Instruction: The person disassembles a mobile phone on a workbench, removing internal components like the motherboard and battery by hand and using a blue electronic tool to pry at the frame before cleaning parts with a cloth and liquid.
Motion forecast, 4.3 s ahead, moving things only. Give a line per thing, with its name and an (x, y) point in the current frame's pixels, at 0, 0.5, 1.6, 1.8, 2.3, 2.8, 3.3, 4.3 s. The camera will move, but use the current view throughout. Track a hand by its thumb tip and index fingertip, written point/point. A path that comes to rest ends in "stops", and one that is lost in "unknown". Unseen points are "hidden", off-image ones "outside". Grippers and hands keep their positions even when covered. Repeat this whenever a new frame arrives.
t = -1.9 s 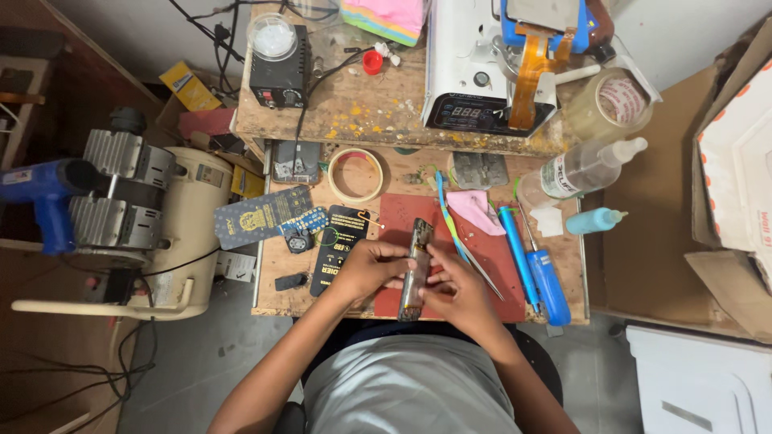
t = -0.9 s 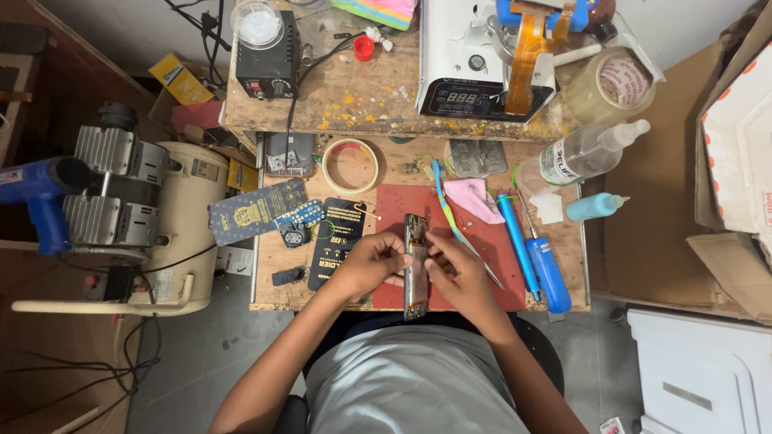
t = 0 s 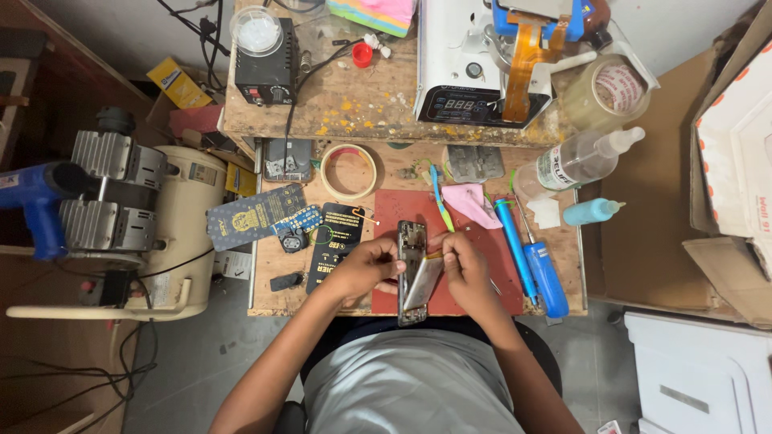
phone chassis frame: (411, 272) (390, 243) (391, 241) (392, 242) (392, 243) (392, 236) (394, 225) (381, 244)
silver phone battery: (423, 282) (464, 259) (448, 261) stops
phone display panel with orange flex cables: (533, 6) (533, 6) outside outside outside (721, 15) (512, 216) (437, 222)
blue plastic box: (538, 22) (538, 22) outside outside (528, 8) (532, 69) stops
left hand: (404, 265)/(400, 266) (373, 233)/(374, 233) (377, 228)/(374, 230) (378, 229)/(375, 230) (377, 230)/(376, 232) (376, 224)/(374, 226) (369, 221)/(371, 219) (362, 220)/(407, 213)
right hand: (443, 250)/(443, 250) (483, 230)/(484, 227) outside outside outside outside (540, 209)/(504, 182) (422, 244)/(453, 186)

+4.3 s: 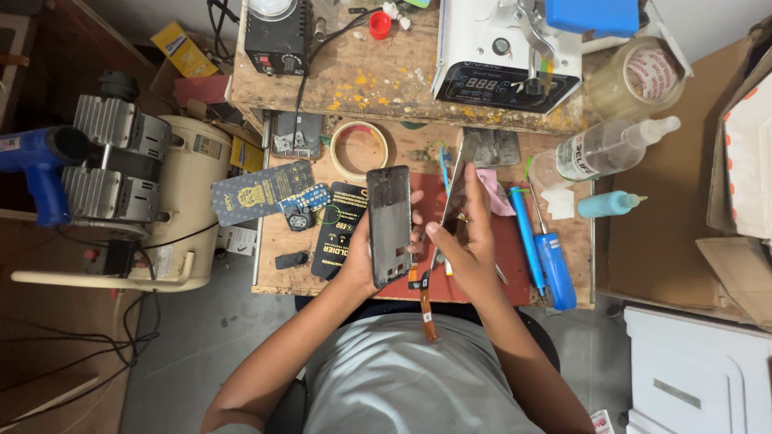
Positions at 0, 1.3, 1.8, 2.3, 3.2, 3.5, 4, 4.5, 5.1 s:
phone display panel with orange flex cables: (451, 205) (537, 170) (553, 187) (553, 193) (582, 216) (564, 217) (559, 221) (531, 211) (450, 193)
left hand: (372, 199)/(418, 195) (364, 194)/(424, 198) (360, 193)/(422, 197) (361, 196)/(418, 192) (358, 194)/(420, 195) (364, 197)/(425, 199) (360, 195)/(423, 197) (355, 193)/(417, 191) (361, 195)/(421, 202)
right hand: (434, 227)/(471, 167) (470, 208)/(553, 164) (473, 213)/(577, 177) (465, 217)/(578, 184) (491, 243)/(611, 213) (476, 244)/(592, 207) (468, 249)/(587, 212) (457, 245)/(547, 195) (424, 225)/(451, 165)

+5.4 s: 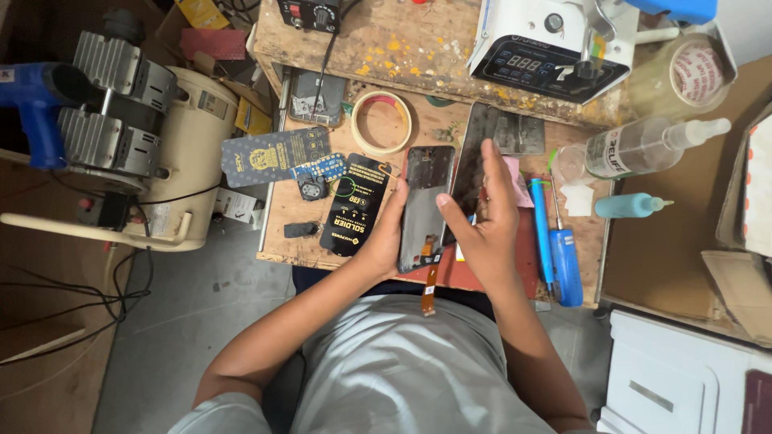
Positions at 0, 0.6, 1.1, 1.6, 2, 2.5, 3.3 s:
phone chassis frame: (425, 209) (433, 210) (433, 211) (433, 214) (433, 214) (438, 216) (446, 214)
phone display panel with orange flex cables: (472, 172) (494, 170) (499, 168) (499, 174) (498, 175) (506, 171) (533, 169)
left hand: (398, 182)/(443, 186) (441, 245)/(451, 217) (445, 249)/(449, 220) (441, 248)/(445, 212) (439, 250)/(446, 216) (448, 249)/(452, 203) (454, 234)/(441, 176)
right hand: (443, 199)/(488, 144) (457, 193)/(533, 149) (460, 195)/(540, 150) (460, 201)/(541, 159) (455, 200)/(538, 161) (462, 197)/(548, 161) (476, 195)/(570, 174)

